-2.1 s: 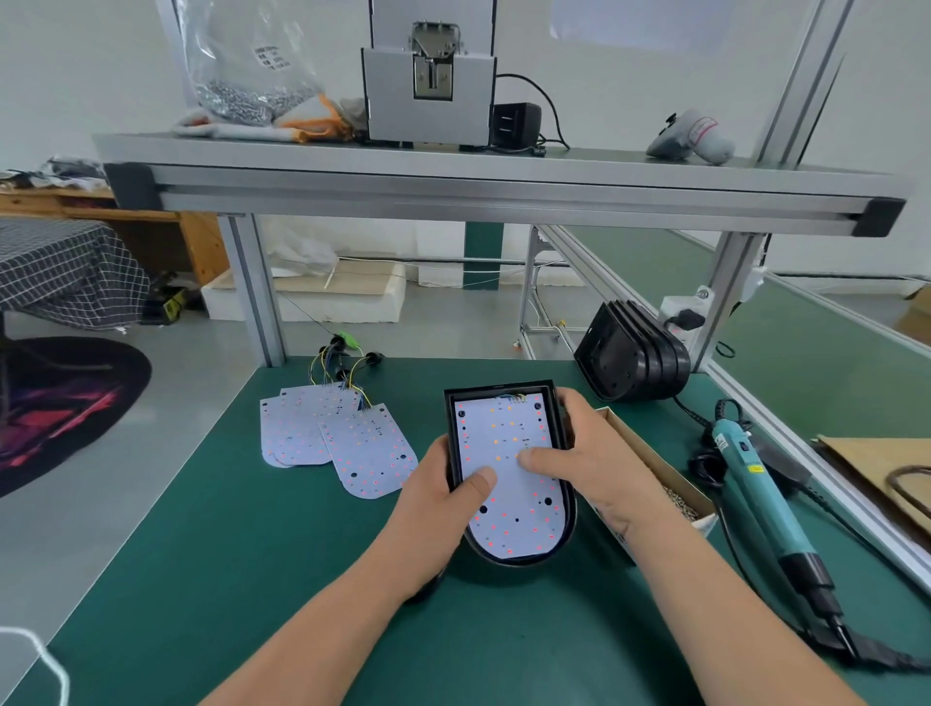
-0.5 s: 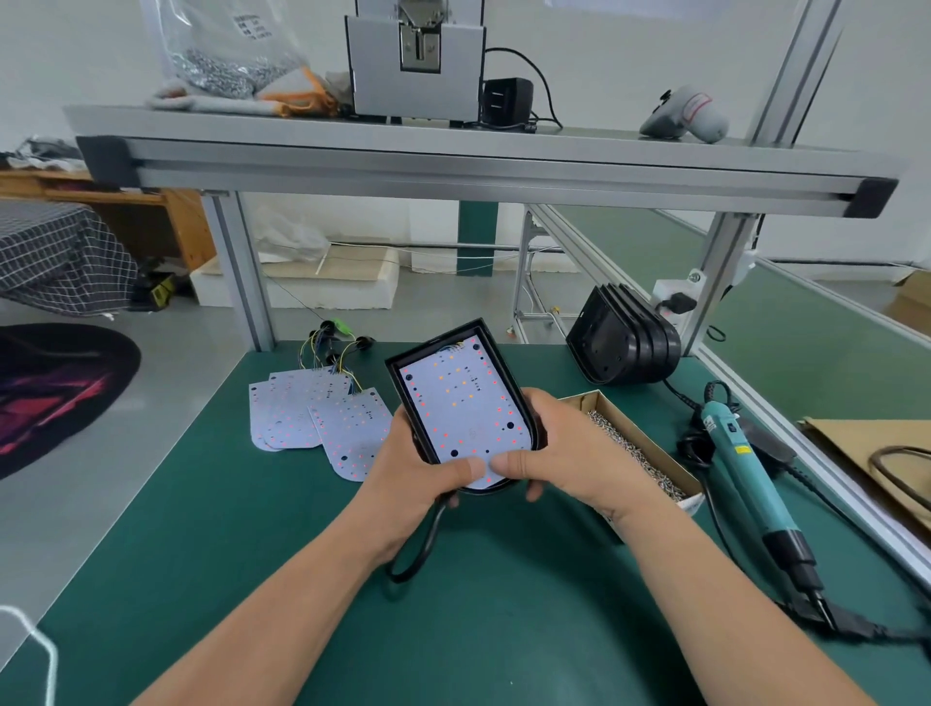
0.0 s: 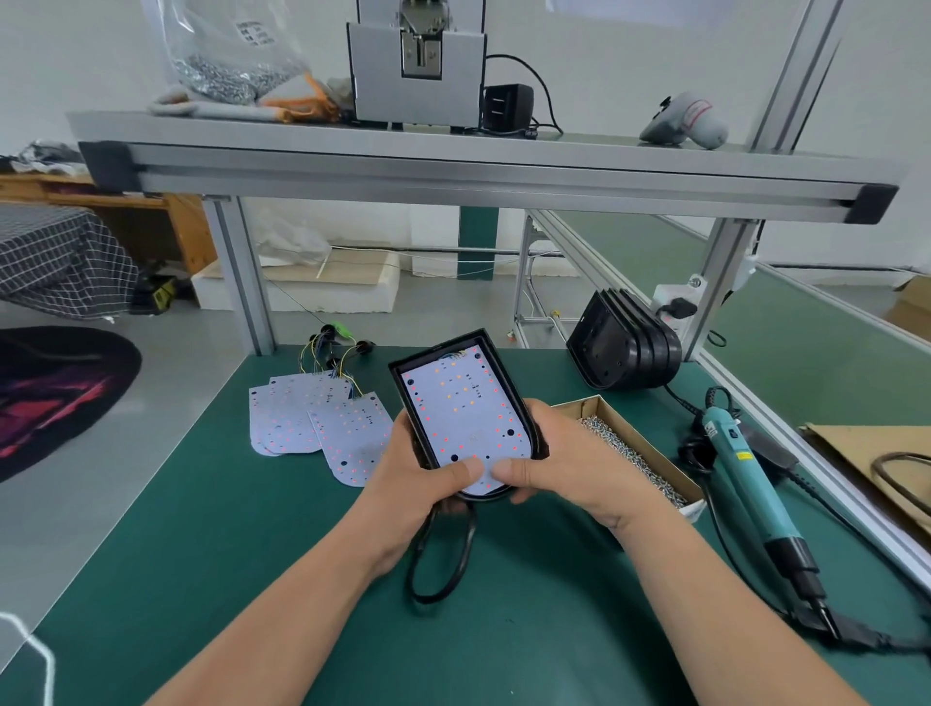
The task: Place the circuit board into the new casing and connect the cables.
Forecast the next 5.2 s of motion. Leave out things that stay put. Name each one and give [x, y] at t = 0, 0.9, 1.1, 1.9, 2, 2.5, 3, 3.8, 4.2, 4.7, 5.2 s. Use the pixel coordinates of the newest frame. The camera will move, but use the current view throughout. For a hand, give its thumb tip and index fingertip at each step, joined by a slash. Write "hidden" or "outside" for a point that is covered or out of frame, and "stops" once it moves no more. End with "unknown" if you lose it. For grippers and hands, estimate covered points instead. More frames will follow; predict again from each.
black casing with white circuit board and cable: [465, 416] [473, 427] [489, 425] [479, 429] [482, 417] [467, 415] [459, 404] [477, 430] [499, 482] [530, 546] [530, 545]
left hand: [480, 466]/[449, 417] [406, 408]/[441, 408] [435, 431]/[449, 408] [420, 432]/[441, 424] [412, 404]/[430, 384] [485, 469]/[482, 433] [471, 460]/[471, 430] [406, 414]/[401, 406] [409, 421]/[404, 405] [491, 481]/[490, 442] [490, 485]/[488, 463]
right hand: [492, 466]/[495, 419] [514, 413]/[491, 423] [521, 408]/[496, 392] [522, 396]/[498, 389] [526, 392]/[508, 415] [488, 463]/[493, 416] [492, 444]/[495, 420] [517, 456]/[501, 435] [544, 520]/[527, 475] [583, 576]/[565, 519] [543, 476]/[551, 469]

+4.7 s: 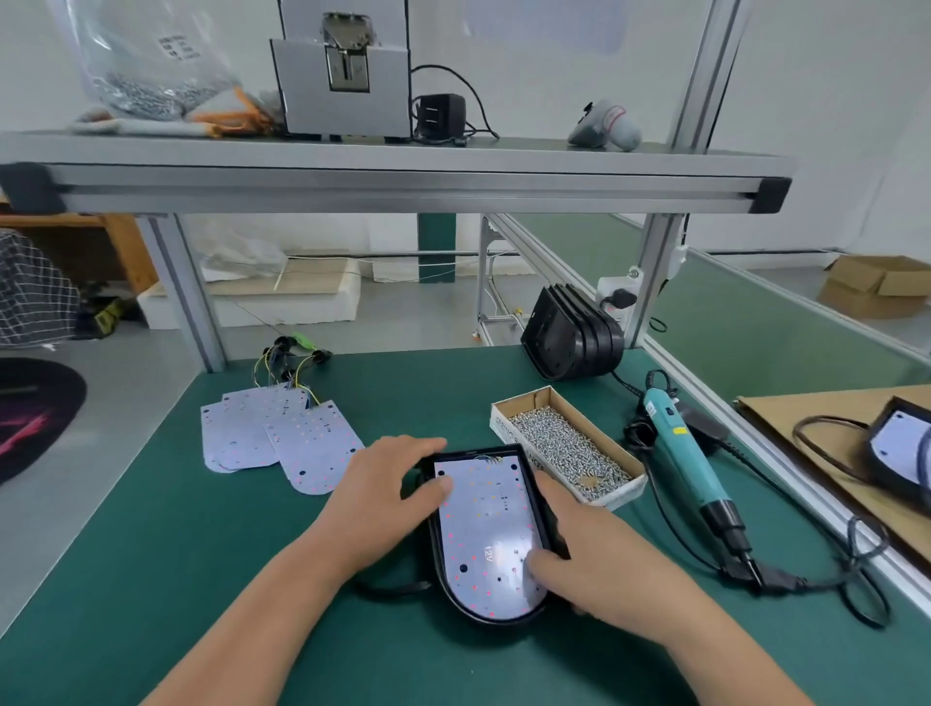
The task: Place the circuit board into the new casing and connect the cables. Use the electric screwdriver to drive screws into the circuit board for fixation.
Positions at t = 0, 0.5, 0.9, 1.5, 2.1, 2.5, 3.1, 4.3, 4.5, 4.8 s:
black casing with white circuit board and cable: [489, 534] [488, 533] [492, 537] [505, 530] [513, 534] stops
teal electric screwdriver: [692, 463] [692, 463] [692, 463] [693, 461] [711, 430] [717, 429] [716, 428] [652, 385] [649, 389] [649, 396]
left hand: [447, 476]/[445, 439] [446, 480]/[443, 459] [450, 487]/[445, 463] [471, 451]/[457, 433] [592, 479]/[577, 481] [586, 477]/[593, 484] [573, 409]/[582, 409] [492, 472]/[500, 469] [495, 479]/[499, 468] [501, 489]/[505, 478]
right hand: [536, 556]/[518, 504] [496, 466]/[503, 459] [521, 449]/[539, 461] [674, 477]/[687, 472] [706, 433]/[684, 432] [712, 432]/[685, 426] [707, 431]/[686, 426] [642, 344]/[626, 337] [635, 349]/[633, 353] [634, 352]/[637, 365]

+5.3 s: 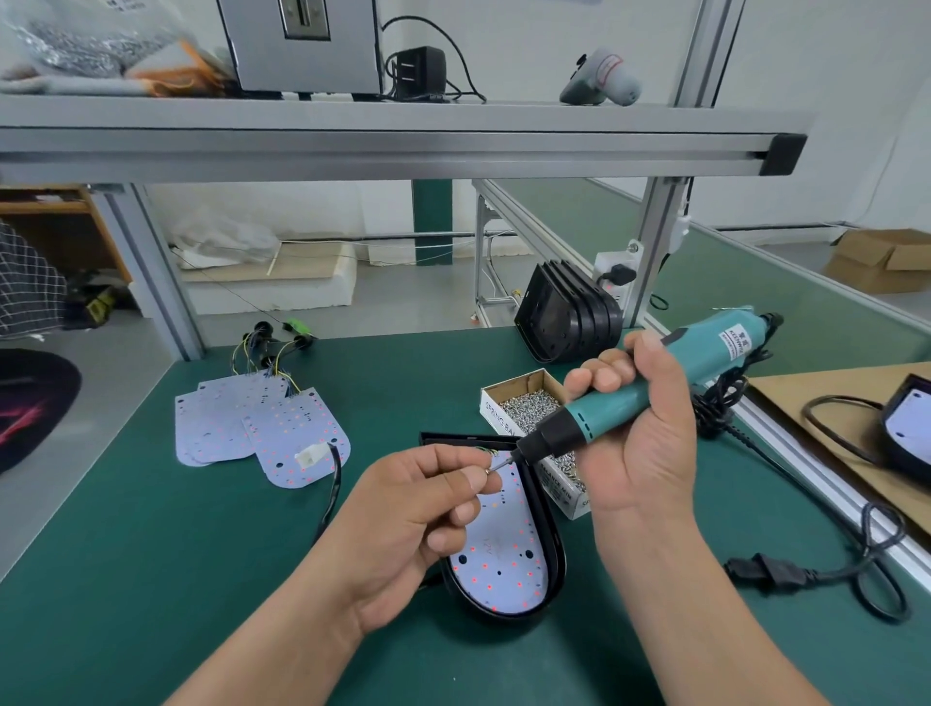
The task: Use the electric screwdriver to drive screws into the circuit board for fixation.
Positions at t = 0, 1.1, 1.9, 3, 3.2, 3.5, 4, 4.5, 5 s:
black casing with white circuit board and cable: [500, 527] [500, 527] [500, 527] [482, 524] [482, 525] [483, 525] [481, 525] [481, 527] [491, 528]
teal electric screwdriver: [647, 381] [644, 382] [631, 396] [618, 430] [615, 430] [608, 431] [563, 419] [579, 422] [646, 416]
small silver screw: [489, 472] [490, 478] [490, 478] [494, 563] [492, 568] [490, 573] [484, 579] hidden hidden
left hand: [481, 485]/[487, 474] [479, 491]/[485, 479] [474, 480]/[485, 473] [461, 511]/[458, 504] [459, 512]/[455, 507] [459, 510]/[451, 508] [457, 509]/[434, 512] [457, 512]/[439, 511] [391, 446]/[411, 424]
right hand: [628, 334]/[631, 346] [623, 340]/[626, 351] [611, 347]/[613, 359] [574, 400]/[585, 409] [568, 403]/[580, 411] [557, 408]/[566, 417] [494, 445]/[512, 454] [513, 434]/[511, 423] [627, 365]/[626, 379]

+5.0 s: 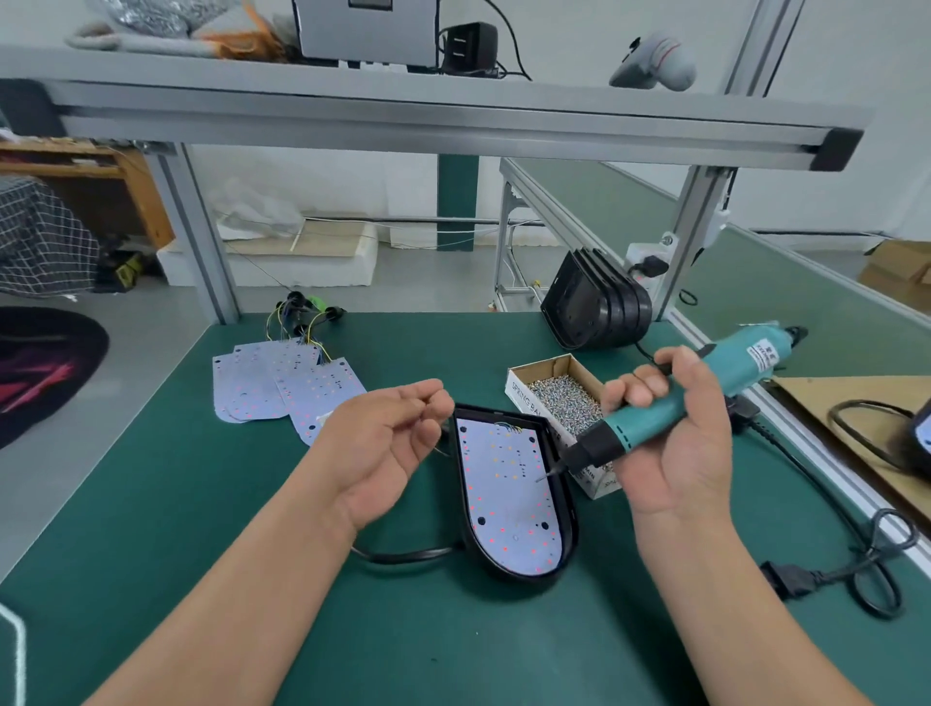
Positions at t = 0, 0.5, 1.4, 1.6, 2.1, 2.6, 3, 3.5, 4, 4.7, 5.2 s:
teal electric screwdriver: [679, 399] [689, 396] [701, 388] [703, 389] [699, 384] [686, 395] [689, 398] [692, 394] [706, 400] [714, 397] [720, 396]
small silver screw: hidden [480, 434] [535, 464] [536, 466] [536, 470] [529, 466] [531, 464] hidden hidden [538, 467] [549, 464]
left hand: [424, 413]/[444, 395] [482, 401]/[514, 429] [530, 473]/[546, 461] [531, 473]/[547, 460] [525, 479]/[542, 473] [523, 460]/[531, 453] [460, 429]/[481, 431] [520, 468]/[523, 453] [501, 456]/[522, 453] [527, 462]/[538, 463] [548, 469]/[554, 459]
right hand: [663, 349]/[662, 362] [672, 348]/[672, 359] [700, 338]/[694, 351] [700, 339]/[696, 350] [689, 338]/[680, 348] [686, 343]/[676, 359] [690, 344]/[680, 360] [693, 341]/[687, 359] [707, 345]/[705, 362] [719, 345]/[715, 361] [718, 346]/[717, 360]

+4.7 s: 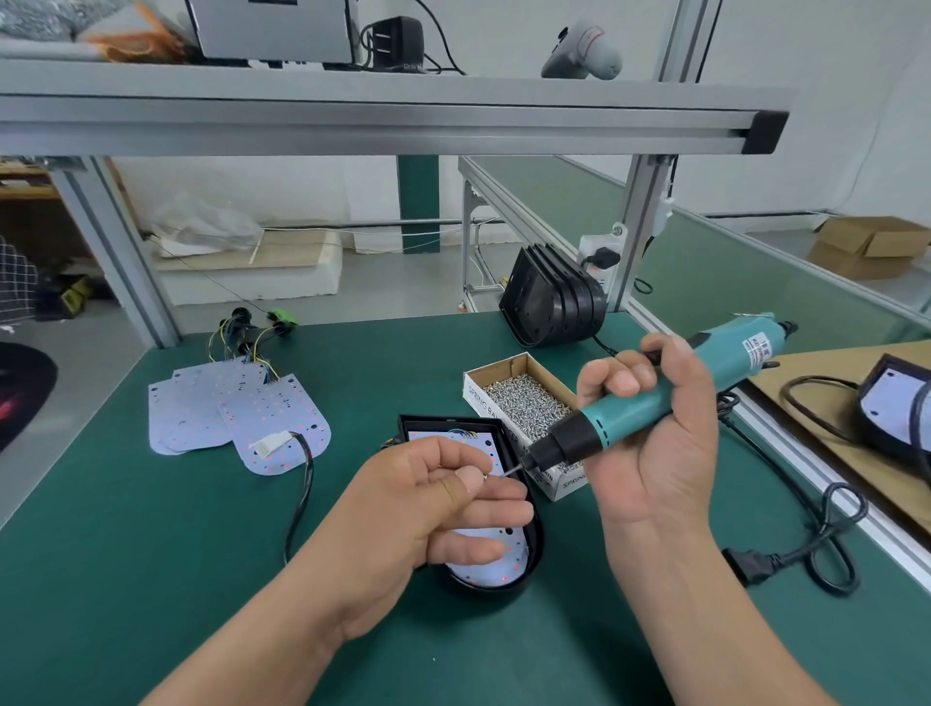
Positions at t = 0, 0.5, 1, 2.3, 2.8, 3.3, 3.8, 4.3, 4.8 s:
black casing with white circuit board and cable: [477, 518] [477, 518] [477, 518] [477, 518] [465, 505] [447, 507] [443, 509] [440, 510] [434, 512]
teal electric screwdriver: [656, 392] [662, 389] [658, 390] [634, 400] [622, 372] [549, 355] [533, 359] [504, 337] [452, 329]
small silver screw: [487, 477] [493, 476] [492, 477] [480, 471] [479, 443] [426, 444] [415, 457] [405, 459] [401, 461]
left hand: [475, 473]/[487, 473] [492, 481]/[498, 470] [491, 486]/[496, 474] [464, 487]/[479, 440] [434, 468]/[416, 450] [427, 494]/[437, 447] [429, 494]/[430, 445] stops
right hand: [657, 337]/[654, 354] [657, 339]/[655, 353] [652, 339]/[649, 354] [645, 345]/[625, 365] [612, 325]/[605, 344] [522, 317]/[528, 340] [504, 325]/[511, 348] [454, 321]/[459, 330] [396, 343]/[409, 348]

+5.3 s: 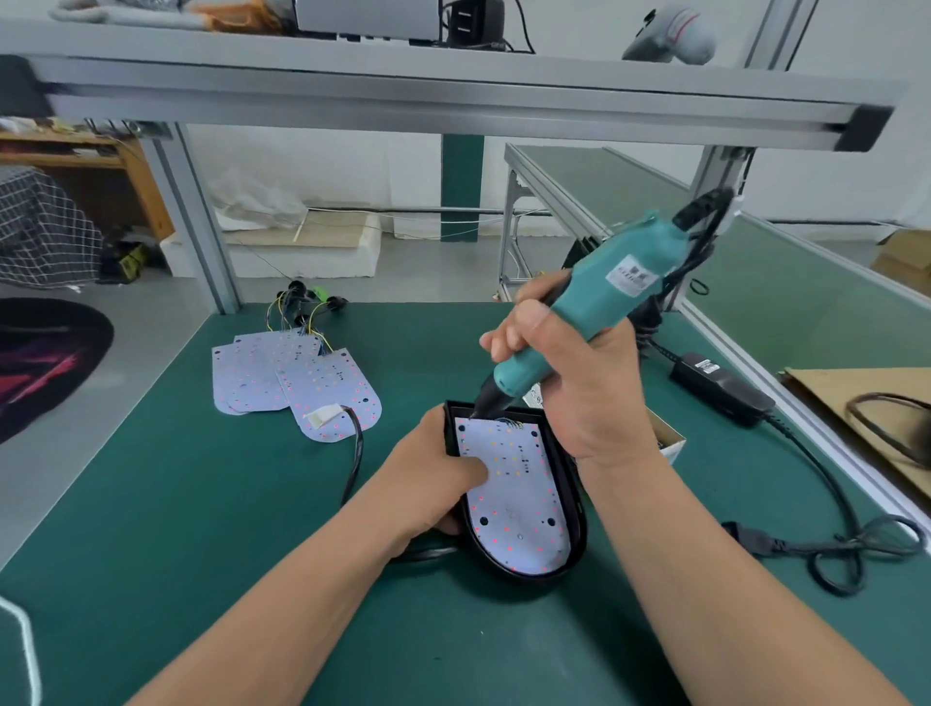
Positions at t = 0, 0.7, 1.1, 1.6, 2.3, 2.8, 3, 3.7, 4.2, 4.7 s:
black casing with white circuit board and cable: [514, 491] [557, 476] [557, 476] [557, 476] [557, 476] [557, 476] [557, 476] [557, 476] [557, 476] [524, 482]
teal electric screwdriver: [582, 311] [726, 369] [713, 373] [714, 371] [688, 369] [694, 370] [699, 363] [675, 377] [687, 374] [682, 370]
small silver screw: hidden hidden hidden hidden [538, 455] [539, 453] [534, 449] [523, 439] [531, 435] [545, 442]
left hand: [479, 474]/[486, 433] [543, 534]/[535, 538] [539, 532]/[542, 532] [536, 488]/[531, 510] [527, 461]/[541, 427] [523, 450]/[537, 420] [520, 450]/[531, 424] [512, 445]/[525, 413] [483, 439]/[476, 375] [468, 457]/[470, 403]
right hand: [519, 307]/[526, 306] [715, 324]/[714, 337] [694, 327]/[697, 341] [694, 327]/[696, 339] [668, 325]/[669, 336] [672, 324]/[672, 336] [672, 318]/[669, 331] [667, 328]/[659, 343] [675, 327]/[672, 342] [653, 332]/[660, 349]

